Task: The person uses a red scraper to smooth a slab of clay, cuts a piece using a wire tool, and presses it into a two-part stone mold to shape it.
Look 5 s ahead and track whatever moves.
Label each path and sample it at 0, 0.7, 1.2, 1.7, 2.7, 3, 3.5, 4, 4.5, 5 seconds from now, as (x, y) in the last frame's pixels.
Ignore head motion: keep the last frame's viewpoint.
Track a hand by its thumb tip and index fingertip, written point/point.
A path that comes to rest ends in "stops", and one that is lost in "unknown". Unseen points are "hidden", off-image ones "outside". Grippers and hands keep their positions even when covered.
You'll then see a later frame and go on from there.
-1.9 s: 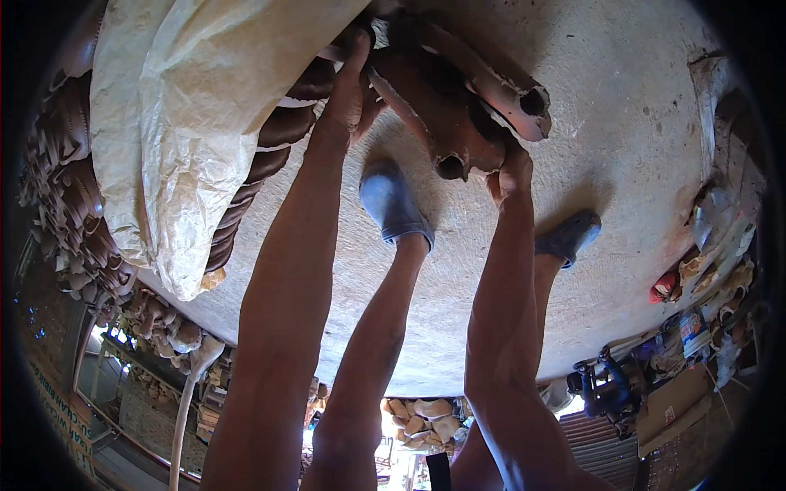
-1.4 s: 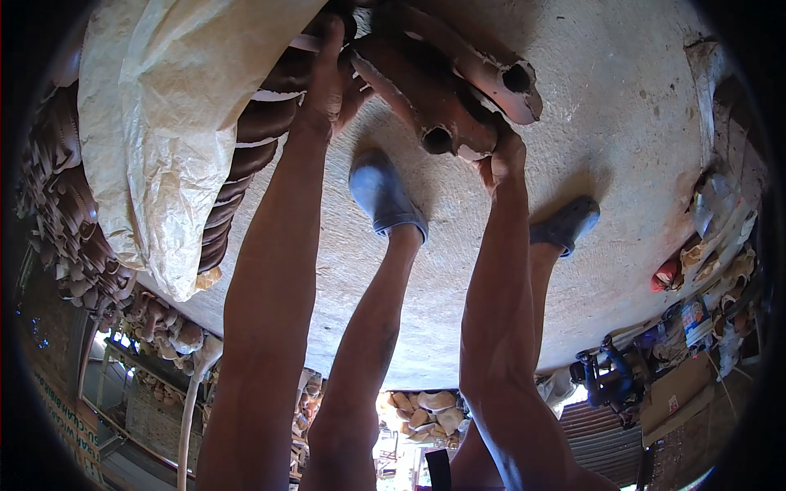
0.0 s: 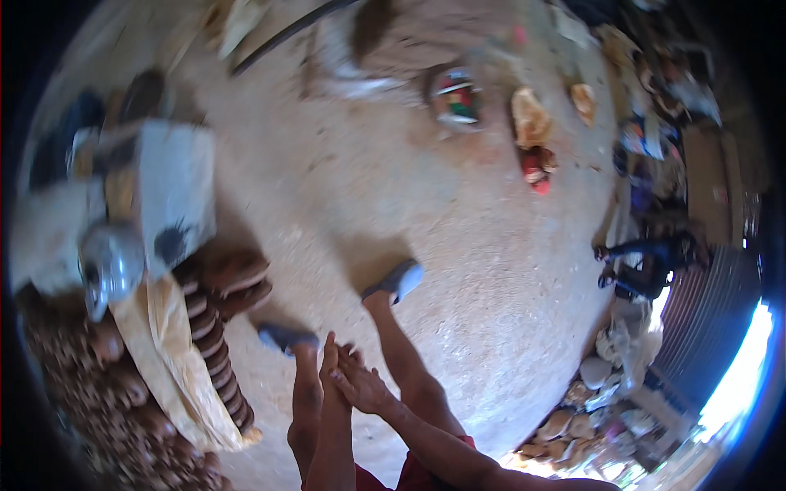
red cloth powder pouch: (537, 166) (537, 166) (537, 166) (537, 166) (537, 166) (537, 166) (537, 166) (529, 181) (562, 128) (547, 102)
left hand: (319, 341)/(334, 334) (570, 216)/(565, 228) (547, 84)/(531, 87) (553, 30)/(540, 37) (624, 61)/(608, 66) (634, 71)/(627, 71) (587, 80)/(583, 83) (539, 130)/(540, 140) (540, 108)/(539, 115) (545, 121)/(540, 131)
right hand: (329, 375)/(336, 348) (608, 285)/(584, 284) (623, 290)/(616, 302) (646, 83)/(641, 80) outside outside (546, 65)/(538, 66) (546, 180)/(538, 190) (573, 128)/(576, 131) (554, 95)/(557, 99)

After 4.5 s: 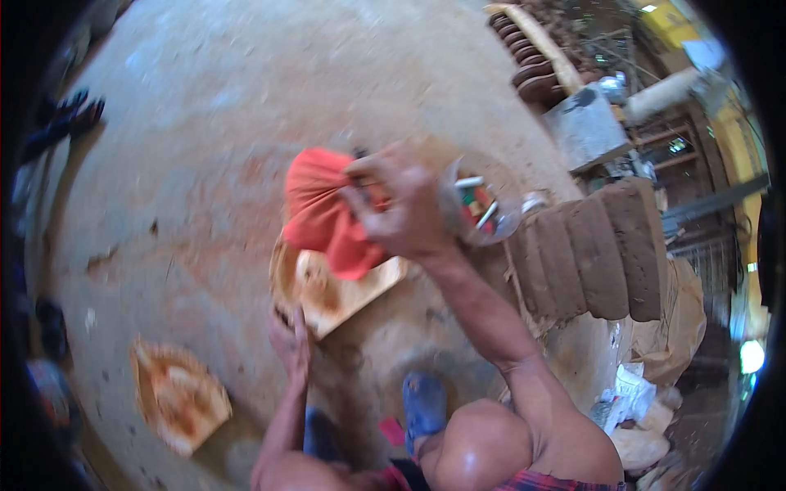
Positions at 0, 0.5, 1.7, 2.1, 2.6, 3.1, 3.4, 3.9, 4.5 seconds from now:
red cloth powder pouch: (334, 211) (322, 305) (329, 224) (310, 227) (300, 277) (310, 348) (240, 413) (235, 404) (194, 358)
orange-stained stone mold half: (327, 280) (336, 242) (342, 275) (349, 277) (349, 246) (339, 253) stops
orange-stained stone mold half: (179, 395) (179, 395) (179, 395) (179, 395) (179, 395) (179, 395) (187, 383) (207, 365) (234, 379)
left hand: (299, 305)/(283, 298) (280, 283)/(279, 262) (291, 276)/(281, 259) (290, 276)/(276, 262) (272, 288)/(254, 275) (146, 403)/(130, 399) (153, 405)/(150, 396) (181, 386)/(174, 374) (188, 379)/(186, 365)
right hand: (354, 189)/(359, 171) (346, 311)/(345, 299) (340, 212)/(335, 201) (317, 219)/(310, 208) (313, 280)/(304, 271) (332, 348)/(306, 346) (266, 419)/(235, 425) (240, 395)/(218, 396) (198, 346)/(181, 341)

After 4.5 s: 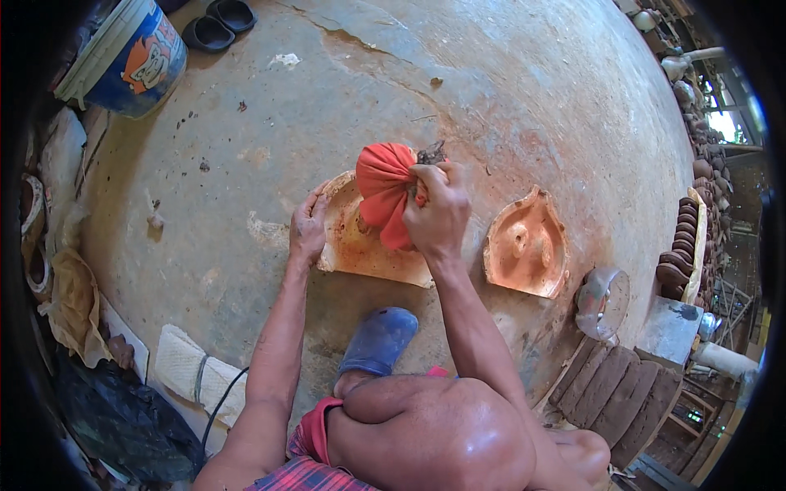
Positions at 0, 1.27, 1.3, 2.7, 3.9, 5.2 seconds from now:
red cloth powder pouch: (393, 190) (346, 237) (351, 236) (473, 129) stops
orange-stained stone mold half: (366, 236) (394, 205) (398, 206) (321, 216) (415, 231) (415, 231)
red plastic scraper: (438, 372) (438, 372) (438, 372) (438, 372) (610, 337) (679, 390)
left hand: (325, 194)/(328, 183) (265, 211)/(287, 185) (265, 212)/(287, 186) (257, 183)/(260, 179) (524, 376)/(508, 349) (673, 399)/(655, 382)
right hand: (417, 189)/(413, 170) (359, 268)/(348, 257) (362, 273)/(351, 261) (490, 199)/(501, 185) (600, 342)/(599, 341) (670, 406)/(670, 400)

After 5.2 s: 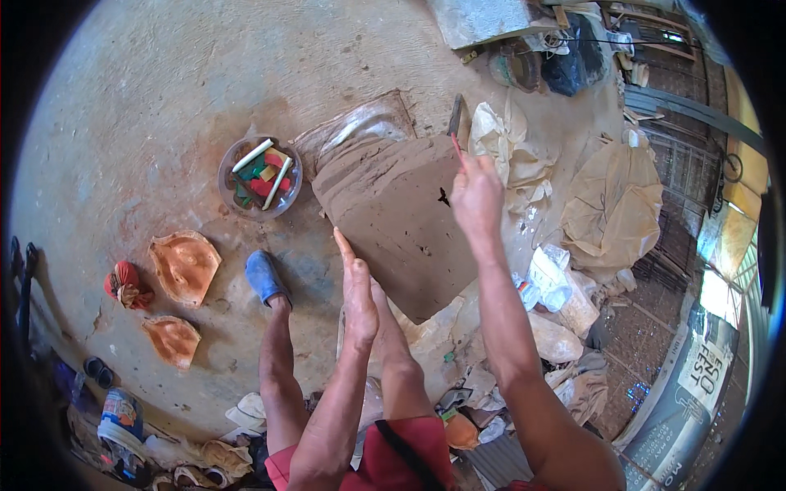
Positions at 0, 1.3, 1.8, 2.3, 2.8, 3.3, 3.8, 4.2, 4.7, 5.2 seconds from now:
red plastic scraper: (457, 147) (452, 197) (442, 220) (413, 209) (409, 243) (450, 286) (479, 277) (488, 256) (395, 332) (452, 192)
left hand: (356, 261)/(338, 230) (360, 329)/(359, 309) (372, 328)/(366, 310) (385, 320)/(390, 300) (384, 321)/(406, 295) (381, 322)/(404, 295) (380, 322)/(406, 293) (381, 323)/(396, 299) (361, 340)/(385, 310) (380, 346)/(348, 325)
right hand: (465, 177)/(462, 164) (448, 199)/(447, 191) (457, 208)/(442, 198) (431, 194)/(416, 187) (421, 219)/(405, 211) (461, 259)/(448, 255) (486, 264)/(472, 259) (483, 266)/(481, 255) (399, 334)/(396, 325) (455, 184)/(451, 179)

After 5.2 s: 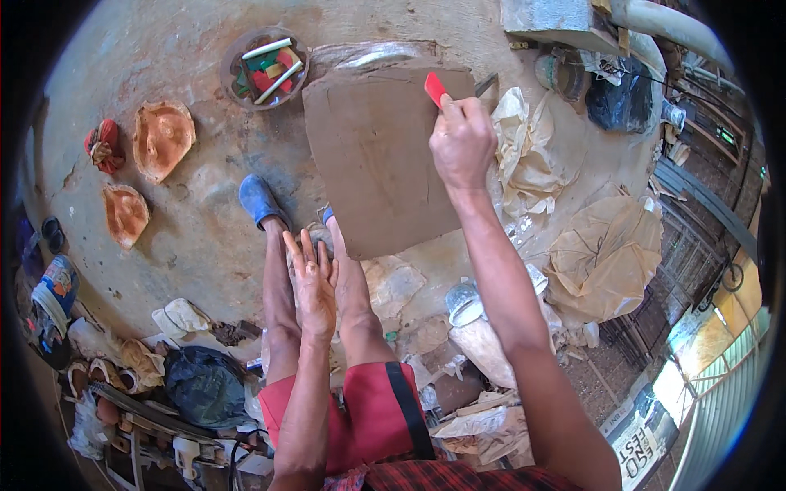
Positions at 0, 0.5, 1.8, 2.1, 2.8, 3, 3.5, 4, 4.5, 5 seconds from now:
red plastic scraper: (436, 90) (424, 155) (400, 240) (348, 83) (388, 76) (388, 177) (487, 210) (333, 255) (251, 187) hidden
long dark bar wire cutter: (485, 85) (485, 85) (485, 85) (485, 85) (485, 85) (485, 85) (485, 85) (485, 85) (485, 85) (450, 97)
left hand: (302, 264)/(281, 236) (321, 261)/(294, 241) (323, 258)/(345, 244) (323, 254)/(347, 238) (306, 261)/(339, 241) (301, 261)/(335, 243) (316, 256)/(335, 239) (284, 263)/(336, 245) (232, 259)/(221, 252) (280, 267)/(234, 262)
right hand: (448, 111)/(446, 105) (448, 165)/(437, 145) (406, 254)/(391, 242) (352, 103)/(329, 87) (398, 115)/(379, 99) (401, 192)/(384, 178) (477, 218)/(475, 209) (338, 273)/(336, 261) (283, 227)/(303, 201) (429, 102)/(438, 111)

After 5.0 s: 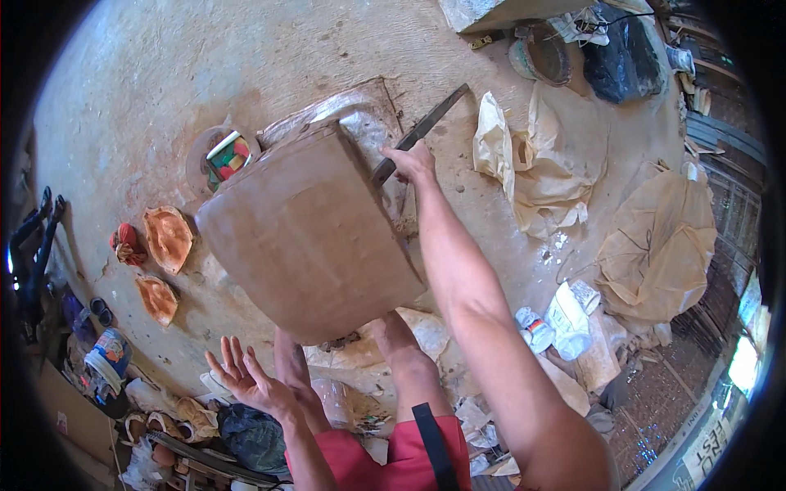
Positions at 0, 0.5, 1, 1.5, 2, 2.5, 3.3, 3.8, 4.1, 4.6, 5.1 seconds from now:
long dark bar wire cutter: (420, 131) (496, 194) (462, 205) (482, 159) (434, 50) (265, 212) (245, 217) (247, 220) (250, 218) (260, 216) (294, 228)
left hand: (245, 352)/(210, 348) (470, 116)/(452, 106) (455, 104)/(464, 112) (483, 225)/(486, 223) (455, 297)/(425, 228) (193, 274)/(178, 249) (189, 272)/(178, 255) (195, 279)/(186, 258) stops
right hand: (392, 147)/(412, 151) (486, 301)/(492, 264) (476, 361)/(499, 326) (501, 343)/(504, 311) (520, 263)/(548, 222) (425, 141)/(411, 115) (416, 134)/(375, 113) (408, 138)/(371, 120) (407, 137)/(375, 119) (418, 149)/(385, 127) (420, 146)/(387, 126)

